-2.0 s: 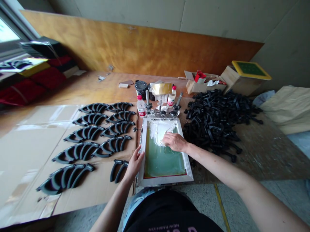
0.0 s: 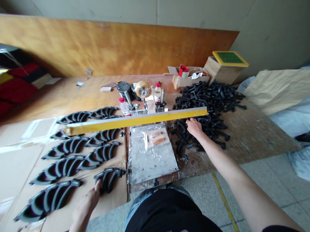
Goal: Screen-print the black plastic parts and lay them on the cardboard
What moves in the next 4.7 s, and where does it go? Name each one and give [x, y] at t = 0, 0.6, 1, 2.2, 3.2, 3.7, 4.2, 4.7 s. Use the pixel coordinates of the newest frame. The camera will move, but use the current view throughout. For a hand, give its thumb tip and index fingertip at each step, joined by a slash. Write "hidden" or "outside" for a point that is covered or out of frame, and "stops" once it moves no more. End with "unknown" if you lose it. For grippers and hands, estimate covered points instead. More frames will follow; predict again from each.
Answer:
screen-printing frame with green mesh: [143, 120] [151, 117] [154, 147] [152, 148] [144, 119] [144, 119] [152, 148] [154, 150]
small wooden squeegee: [151, 106] [151, 106] [151, 106] [145, 114] [146, 109] [146, 109] [146, 109] [142, 140]
curved black plastic handle: [104, 180] [100, 182] [96, 184] stops
curved black plastic handle: [190, 122] [154, 138] hidden hidden hidden [88, 189] stops
curved black plastic handle: hidden hidden hidden hidden [176, 133] [157, 134] hidden hidden
left hand: [91, 187]/[99, 184] [100, 123]/[113, 133] [116, 147]/[124, 145] [115, 146]/[124, 144] unknown
right hand: [188, 126]/[186, 126] [155, 137]/[157, 132] unknown

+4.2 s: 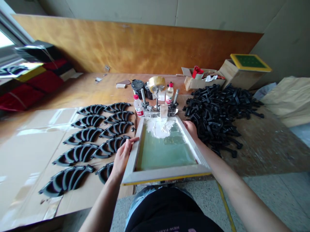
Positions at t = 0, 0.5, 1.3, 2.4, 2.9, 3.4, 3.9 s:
screen-printing frame with green mesh: [164, 145] [163, 148] [165, 141] [163, 113] [165, 111] [164, 144] [163, 146]
small wooden squeegee: [164, 111] [160, 136] [162, 107] [162, 107] [162, 107] [162, 107] [161, 133]
curved black plastic handle: hidden hidden hidden [185, 144] [162, 136] hidden hidden
left hand: [130, 140]/[137, 138] [141, 151]/[140, 146] [123, 134]/[134, 133] unknown

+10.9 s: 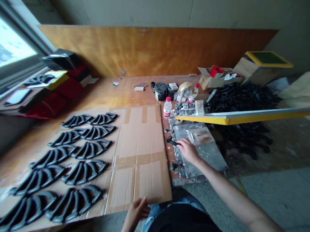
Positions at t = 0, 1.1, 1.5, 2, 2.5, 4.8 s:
screen-printing frame with green mesh: [232, 117] [232, 117] [232, 117] [232, 117] [227, 140] [222, 118]
large taped cardboard sheet: [92, 164] [171, 158] stops
curved black plastic handle: [173, 142] [177, 154] stops
curved black plastic handle: hidden [228, 144] [228, 134] [205, 135] hidden [146, 164]
left hand: [149, 195]/[146, 205] [155, 165]/[153, 166] [170, 166]/[165, 166] [179, 143]/[174, 142] [198, 135]/[194, 137] [151, 161]/[152, 166]
right hand: [179, 145]/[176, 144] [226, 149]/[226, 147] [223, 137]/[226, 137] [204, 140]/[198, 136] [225, 118]/[219, 115] [234, 132]/[229, 133]

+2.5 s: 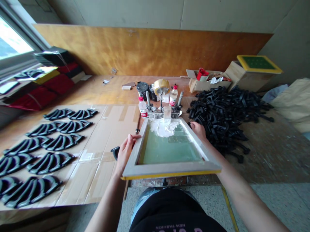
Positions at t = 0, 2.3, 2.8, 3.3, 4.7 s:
screen-printing frame with green mesh: [168, 144] [165, 121] [165, 121] [167, 150] [169, 139]
curved black plastic handle: hidden [106, 161] [109, 159] [114, 156] [114, 156]
left hand: [133, 136]/[140, 138] [112, 159]/[111, 164] [125, 132]/[127, 134] [139, 141]/[143, 140] [131, 130]/[140, 129]
right hand: [190, 121]/[187, 118] [203, 138]/[199, 138] [175, 138]/[173, 137] [185, 128]/[183, 126] [184, 112]/[182, 110]

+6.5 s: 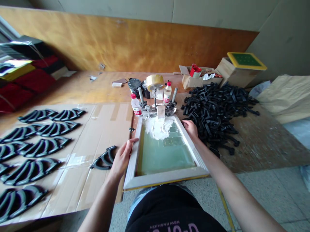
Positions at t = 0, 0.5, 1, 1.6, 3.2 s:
screen-printing frame with green mesh: [163, 148] [162, 148] [163, 149] [166, 119] [163, 142]
small wooden squeegee: [161, 111] [159, 134] [162, 135] [159, 108] [159, 108]
curved black plastic handle: hidden hidden hidden [162, 135] [93, 173]
left hand: [132, 141]/[137, 139] [140, 150]/[139, 145] [140, 150]/[138, 145] [125, 123]/[131, 120] [126, 135]/[136, 133]
right hand: [182, 121]/[179, 118] [163, 135]/[161, 136] [161, 137]/[157, 134] [168, 136]/[166, 128] [180, 126]/[180, 126]

